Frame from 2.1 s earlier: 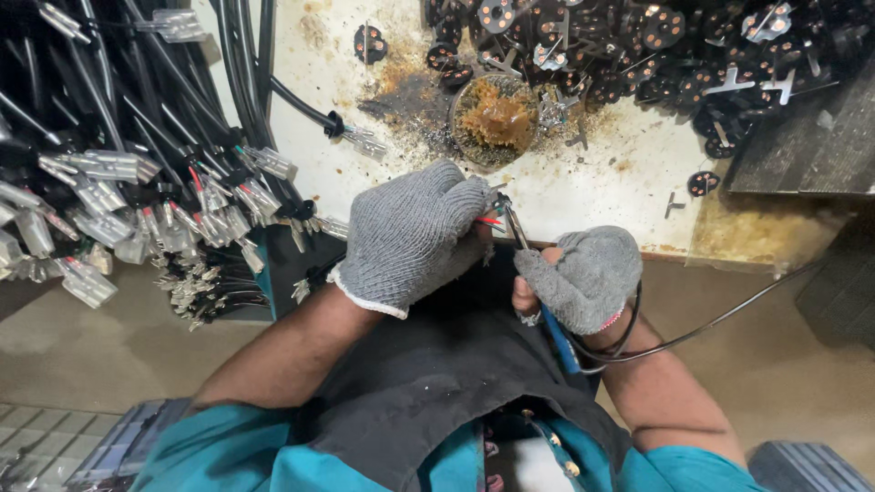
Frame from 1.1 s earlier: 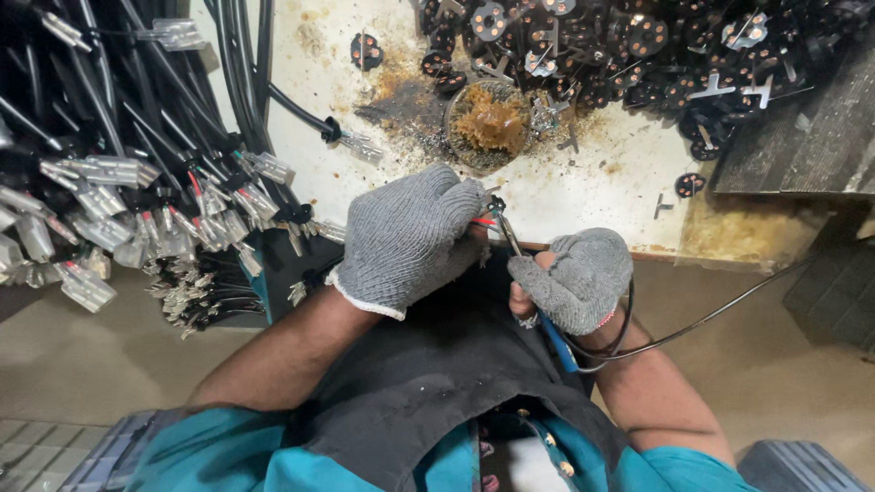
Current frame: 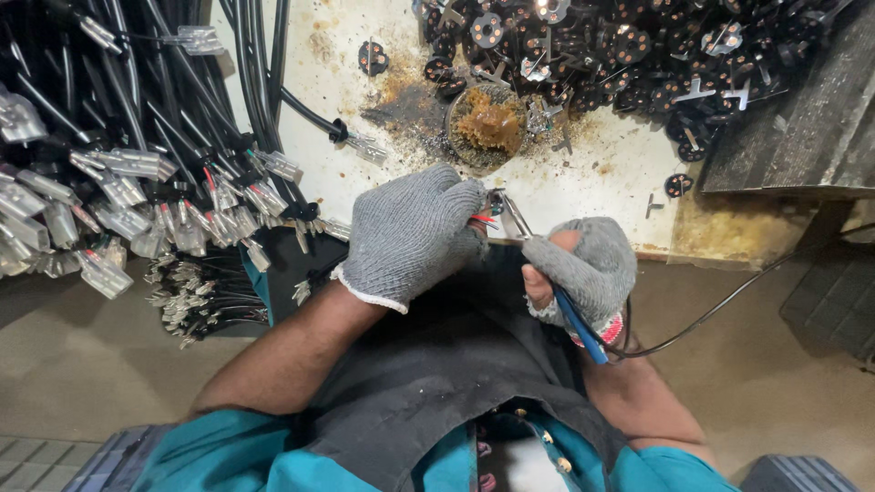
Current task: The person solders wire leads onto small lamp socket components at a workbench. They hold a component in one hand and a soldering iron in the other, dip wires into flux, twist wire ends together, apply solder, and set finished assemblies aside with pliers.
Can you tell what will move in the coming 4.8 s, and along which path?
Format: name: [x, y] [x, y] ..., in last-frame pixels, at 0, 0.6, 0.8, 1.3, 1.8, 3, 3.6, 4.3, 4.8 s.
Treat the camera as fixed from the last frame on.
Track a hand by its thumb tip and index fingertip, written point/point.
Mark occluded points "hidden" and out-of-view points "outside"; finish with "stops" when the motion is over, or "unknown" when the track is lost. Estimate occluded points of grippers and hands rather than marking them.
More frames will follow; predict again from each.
blue-handled soldering iron: [554, 280] [574, 232] [572, 221] [587, 253] [584, 249] [606, 213] [591, 221] [581, 218] [589, 247]
black cable with round lamp socket and colored leads: [488, 209] [487, 209] [488, 209] [478, 221] [480, 217] [412, 105] [408, 110] [401, 103] [478, 246]
left hand: [477, 226]/[471, 207] [476, 222]/[470, 207] [484, 226]/[476, 198] [483, 248]/[469, 237] [490, 251]/[484, 240] [440, 144]/[419, 139] [442, 141]/[418, 138] [435, 129]/[412, 129] [481, 281]/[466, 271]
right hand: [523, 259]/[528, 245] [537, 215]/[569, 188] [520, 213]/[557, 196] [514, 259]/[521, 235] [502, 248]/[526, 237] [531, 197]/[575, 188] [518, 198]/[530, 202] [520, 195]/[529, 199] [500, 245]/[520, 211]

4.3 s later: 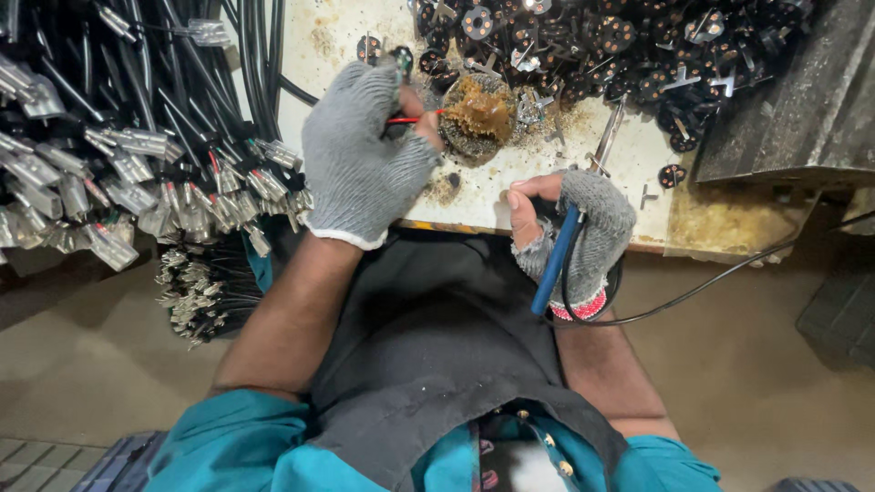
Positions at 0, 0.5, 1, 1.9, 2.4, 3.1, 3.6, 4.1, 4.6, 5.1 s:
blue-handled soldering iron: [576, 212] [585, 241] [524, 210] [532, 211] [552, 238] [525, 291] stops
black cable with round lamp socket and colored leads: [399, 98] [475, 240] [465, 212] [469, 200] [471, 200] stops
left hand: [432, 125]/[409, 124] [478, 273]/[464, 264] [458, 237]/[448, 218] [465, 219]/[451, 205] [467, 209]/[455, 204] stops
right hand: [516, 189]/[524, 193] [497, 240]/[516, 206] [485, 211]/[484, 192] [468, 225]/[489, 195] [494, 244]/[510, 210] [499, 273]/[500, 263] [496, 274]/[501, 276] [511, 276]/[507, 259] [500, 285]/[498, 265] [503, 274]/[501, 258]

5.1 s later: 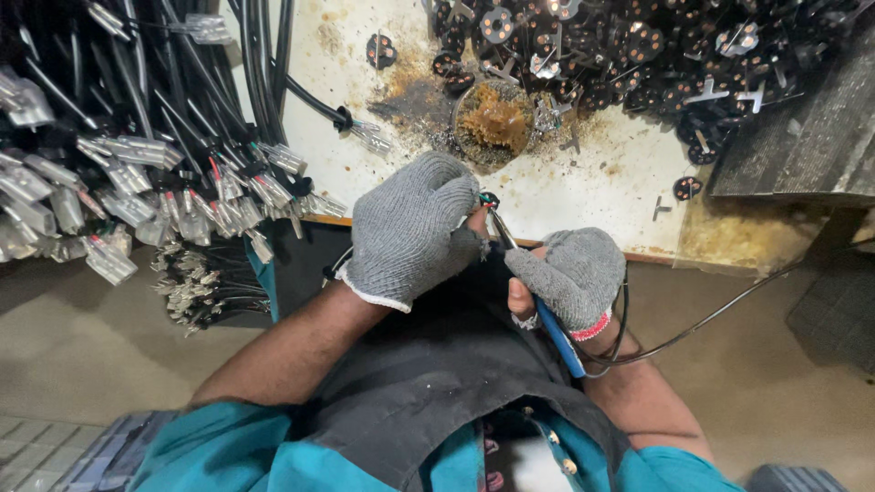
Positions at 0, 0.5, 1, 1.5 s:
blue-handled soldering iron: [535, 294] [728, 257] [644, 257] [614, 234]
right hand: [509, 277]/[508, 261] [687, 228]/[728, 213] [603, 202]/[607, 201] [535, 219]/[590, 203]

